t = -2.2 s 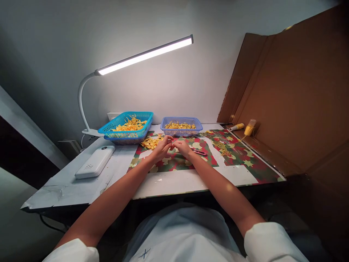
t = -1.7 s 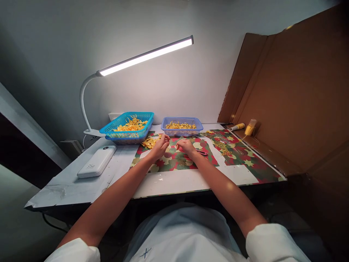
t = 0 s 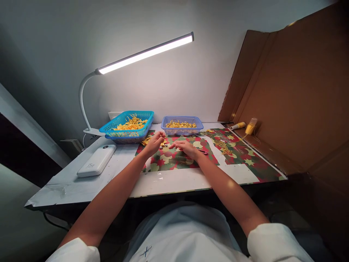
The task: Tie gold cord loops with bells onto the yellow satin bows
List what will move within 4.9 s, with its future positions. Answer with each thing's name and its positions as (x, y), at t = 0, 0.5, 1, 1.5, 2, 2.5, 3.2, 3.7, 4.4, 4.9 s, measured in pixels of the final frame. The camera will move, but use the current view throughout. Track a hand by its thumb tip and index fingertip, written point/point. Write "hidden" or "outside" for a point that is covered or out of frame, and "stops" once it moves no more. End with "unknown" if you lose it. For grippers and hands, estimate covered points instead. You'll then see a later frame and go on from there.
gold cord loop with bell: (168, 143) (175, 146) (176, 147) (174, 147) (176, 148) (176, 147) (175, 147) (174, 147) (175, 147) (177, 148)
left hand: (164, 139)/(164, 138) (175, 149)/(177, 145) (176, 147)/(170, 152) (174, 146)/(169, 152) (177, 150)/(172, 154) (175, 149)/(170, 151) (173, 147)/(167, 149) (175, 148)/(170, 151) (171, 149)/(164, 150) (176, 149)/(172, 155)
right hand: (173, 143)/(169, 150) (174, 149)/(175, 154) (176, 148)/(177, 153) (173, 150)/(173, 148) (178, 150)/(178, 153) (179, 149)/(180, 153) (178, 148)/(178, 150) (174, 148)/(174, 151) (179, 148)/(180, 152) (181, 148)/(181, 152)

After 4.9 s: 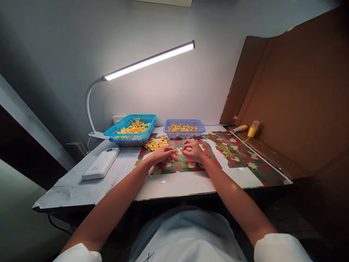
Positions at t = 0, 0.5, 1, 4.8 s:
teal plastic basket of yellow bows: (131, 128) (132, 127) (145, 125) hidden
gold cord loop with bell: (179, 151) hidden hidden (174, 155)
left hand: (178, 152)/(174, 157) (147, 138)/(143, 136) (160, 143)/(156, 146) (144, 133)/(145, 132)
right hand: (183, 151)/(183, 154) (185, 154)/(186, 158) (181, 141)/(177, 140) unknown

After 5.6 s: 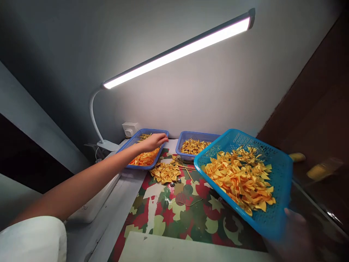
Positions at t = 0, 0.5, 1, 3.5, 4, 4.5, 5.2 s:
teal plastic basket of yellow bows: hidden (245, 179) (248, 178) hidden (173, 145) (136, 146) (132, 159)
red-handled thread snips: hidden hidden (223, 202) (223, 202) (223, 202) (222, 199) (220, 195)
bunch of gold cords with bells: (166, 140) (183, 173) (184, 176) stops
left hand: (167, 139)/(166, 143) (185, 176)/(183, 172) (150, 141)/(153, 138) (153, 140)/(149, 142) (136, 128)/(136, 129) (117, 142)/(119, 141) (188, 200)/(188, 197)

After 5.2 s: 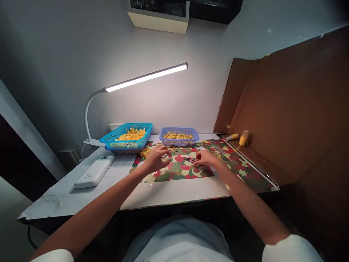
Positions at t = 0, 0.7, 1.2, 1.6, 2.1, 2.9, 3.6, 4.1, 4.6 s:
red-handled thread snips: (190, 159) hidden hidden hidden (188, 155) (179, 158) (192, 158) (201, 158) (201, 158)
gold cord loop with bell: hidden (171, 156) (175, 161) (177, 158) (174, 157) (174, 155) (167, 139) hidden hidden
left hand: (169, 159)/(169, 158) (166, 160)/(165, 159) (172, 163)/(171, 163) (177, 159)/(176, 165) (176, 157)/(176, 162) (175, 157)/(175, 162) (166, 138)/(168, 143) (189, 172)/(187, 177) (179, 163)/(182, 160)
right hand: (195, 164)/(197, 161) (177, 156)/(175, 157) (180, 161)/(181, 163) (179, 157)/(180, 158) (188, 158)/(192, 159) (181, 156)/(184, 162) (193, 152)/(194, 153) (173, 145)/(179, 152) (186, 143)/(190, 147)

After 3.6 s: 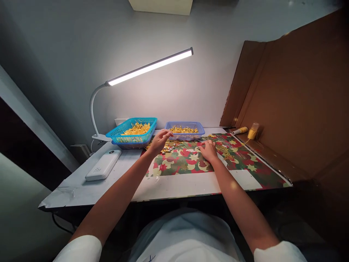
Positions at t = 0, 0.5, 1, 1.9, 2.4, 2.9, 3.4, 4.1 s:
red-handled thread snips: (198, 152) (207, 152) stops
yellow satin bow: hidden hidden hidden (155, 148) (154, 145) (175, 148) (179, 149) (178, 150)
left hand: (170, 133)/(172, 138) (194, 167)/(193, 172) (184, 158)/(187, 155) (156, 149)/(156, 149) (155, 146)/(154, 145) (176, 144)/(176, 149) (178, 152)/(177, 146) (178, 154)/(177, 149)
right hand: (198, 146)/(199, 147) (178, 140)/(184, 147) (191, 137)/(196, 141) (182, 148)/(187, 151) (182, 149)/(187, 153) (181, 148)/(180, 149) (185, 146)/(184, 149) (182, 149)/(181, 151)

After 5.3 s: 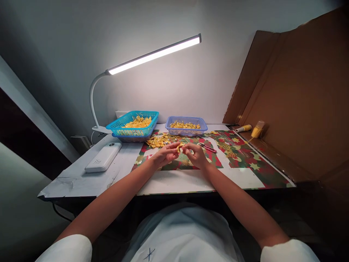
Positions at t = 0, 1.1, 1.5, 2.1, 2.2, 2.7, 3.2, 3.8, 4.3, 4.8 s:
left hand: (179, 151)/(180, 144) (178, 152)/(181, 141) (179, 153)/(181, 142) (177, 149)/(180, 140) (177, 149)/(180, 142) (180, 151)/(181, 144) (181, 150)/(182, 145) (183, 152)/(184, 147) (181, 156)/(184, 151) (169, 146)/(171, 142)
right hand: (185, 149)/(184, 155) (184, 150)/(182, 153) (183, 150)/(182, 155) (181, 150)/(180, 153) (180, 151)/(179, 153) (180, 150)/(178, 153) (181, 147)/(180, 147) (181, 146)/(181, 148) (210, 125)/(209, 128) (188, 140)/(189, 141)

